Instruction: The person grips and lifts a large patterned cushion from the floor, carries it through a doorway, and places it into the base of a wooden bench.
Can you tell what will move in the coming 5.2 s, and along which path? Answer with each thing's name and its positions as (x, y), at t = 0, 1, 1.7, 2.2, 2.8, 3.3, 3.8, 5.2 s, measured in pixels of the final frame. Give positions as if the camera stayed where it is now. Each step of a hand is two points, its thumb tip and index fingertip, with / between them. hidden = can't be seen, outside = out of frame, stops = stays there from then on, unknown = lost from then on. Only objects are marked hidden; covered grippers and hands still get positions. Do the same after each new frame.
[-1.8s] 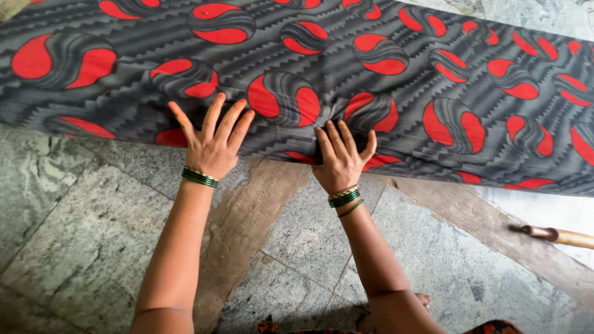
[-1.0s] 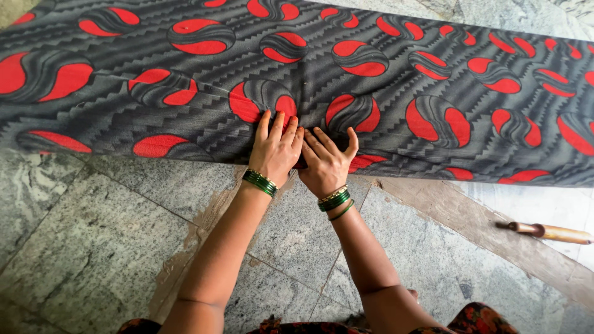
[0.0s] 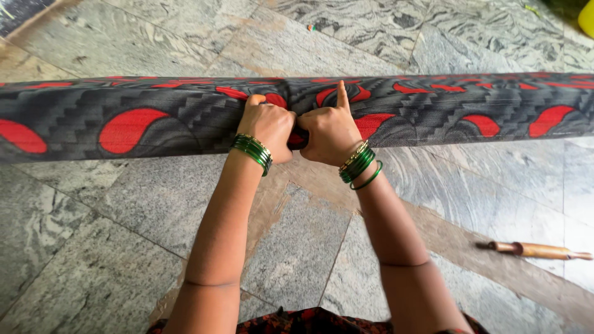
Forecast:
large grey and red patterned cushion: (299, 111) (327, 108) (340, 121) (334, 96) (331, 67) (328, 59) (319, 55) (346, 46)
left hand: (275, 143)/(283, 132) (293, 139)/(318, 113) (313, 149)/(340, 123) (310, 108)/(338, 56) (331, 74)/outside (324, 53)/outside (320, 37)/outside (175, 38)/outside
right hand: (307, 148)/(309, 135) (361, 139)/(363, 125) (384, 135)/(395, 119) (370, 118)/(388, 71) (361, 72)/outside (351, 52)/outside (348, 39)/outside (218, 33)/outside

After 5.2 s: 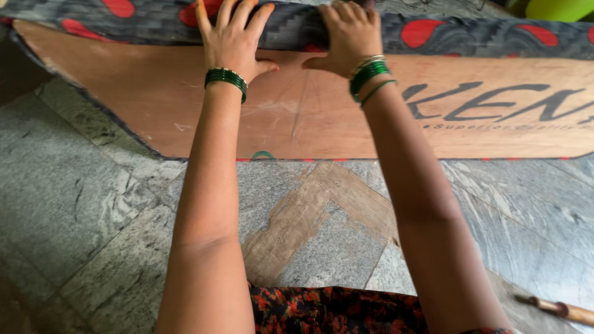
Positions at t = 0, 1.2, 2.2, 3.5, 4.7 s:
large grey and red patterned cushion: (408, 88) (367, 67) (375, 71) (377, 61) (378, 32)
left hand: (273, 68)/(268, 6) (216, 61)/(198, 0) (281, 68)/outside (336, 59)/outside (316, 34)/outside
right hand: (306, 67)/(325, 2) (267, 48)/outside (373, 55)/(404, 2) (381, 54)/(417, 3) (387, 51)/outside

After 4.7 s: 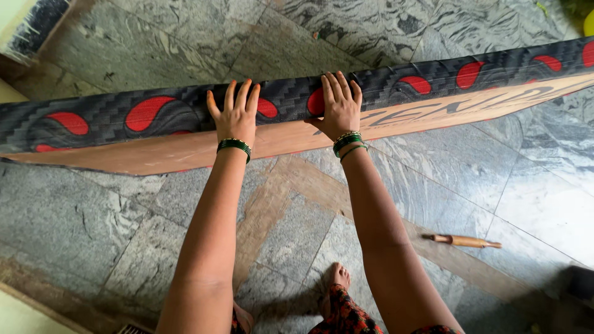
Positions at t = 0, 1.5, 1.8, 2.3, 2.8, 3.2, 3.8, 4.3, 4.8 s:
large grey and red patterned cushion: (297, 111) (377, 107) (383, 105) (383, 103) (387, 102) (392, 95) (400, 103) (408, 106) (426, 109)
left hand: (247, 115)/(255, 86) (392, 125)/(388, 82) (385, 112)/(392, 75) (380, 106)/(391, 74) (383, 100)/(394, 72) (387, 96)/(393, 75) (390, 108)/(397, 85) (405, 128)/(406, 82) (512, 118)/(520, 72)
right hand: (307, 122)/(325, 75) (407, 115)/(418, 77) (405, 110)/(419, 69) (403, 108)/(420, 69) (403, 107)/(420, 68) (405, 107)/(419, 69) (431, 109)/(429, 79) (494, 103)/(508, 68) (534, 102)/(555, 63)

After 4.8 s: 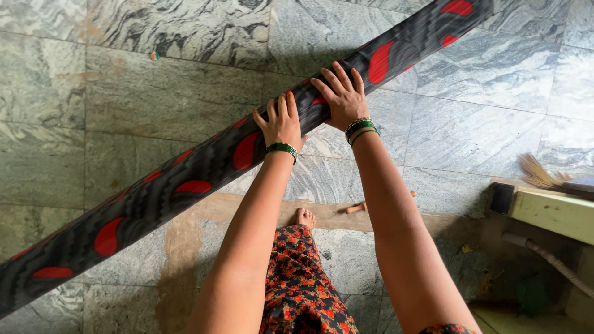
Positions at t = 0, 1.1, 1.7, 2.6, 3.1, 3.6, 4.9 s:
large grey and red patterned cushion: (190, 184) (210, 156) (192, 166) (77, 221) (52, 234) (50, 235) (56, 236)
left hand: (305, 137)/(289, 93) (344, 98)/(342, 63) (333, 104)/(332, 80) (237, 155)/(230, 133) (184, 185)/(165, 149) (132, 217)/(105, 180) (138, 213)/(108, 183)
right hand: (320, 115)/(312, 77) (361, 87)/(371, 42) (345, 93)/(360, 54) (243, 148)/(254, 113) (196, 180)/(198, 132) (156, 206)/(141, 160) (160, 205)/(141, 168)

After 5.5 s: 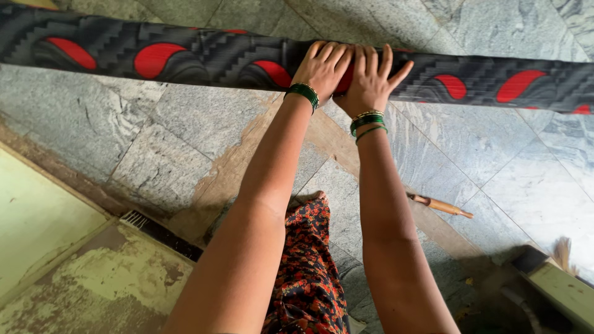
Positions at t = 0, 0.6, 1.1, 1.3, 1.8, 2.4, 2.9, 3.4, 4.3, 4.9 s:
large grey and red patterned cushion: (265, 63) (267, 76) (248, 87) (208, 88) (161, 60) (177, 55) (134, 47) (176, 51) (243, 63) (239, 58)
left hand: (334, 72)/(348, 44) (234, 78)/(239, 51) (226, 103)/(222, 77) (192, 107)/(182, 79) (146, 77)/(131, 29) (170, 55)/(184, 35) (155, 59)/(175, 24) (299, 84)/(311, 53) (288, 93)/(315, 51) (289, 85)/(316, 48)
right hand: (341, 88)/(360, 41) (316, 103)/(346, 61) (290, 110)/(306, 91) (255, 115)/(268, 99) (197, 89)/(216, 75) (198, 80)/(212, 53) (289, 97)/(299, 48) (309, 97)/(326, 53) (382, 111)/(410, 70) (383, 107)/(412, 64)

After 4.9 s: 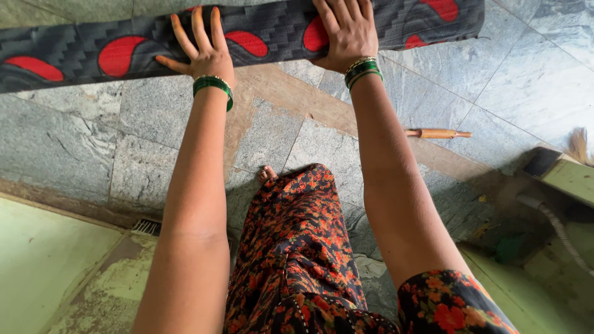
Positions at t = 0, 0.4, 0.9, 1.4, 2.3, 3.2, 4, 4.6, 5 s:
large grey and red patterned cushion: (130, 51) (131, 59) (120, 70) (98, 72) (161, 73) (144, 77) (69, 101) (4, 97) outside
left hand: (205, 60)/(216, 10) (206, 72)/(215, 19) (216, 76)/(217, 31) (219, 76)/(215, 29) (356, 59)/(373, 15) (383, 69)/(400, 43) (342, 96)/(357, 78) (146, 88)/(144, 57) (94, 91)/(97, 70)
right hand: (312, 53)/outside (313, 63)/(321, 5) (314, 76)/(320, 16) (316, 73)/(322, 13) (391, 72)/(421, 6) (426, 73)/(448, 26) (378, 109)/(389, 70) (278, 106)/(282, 49) (177, 117)/(156, 65)

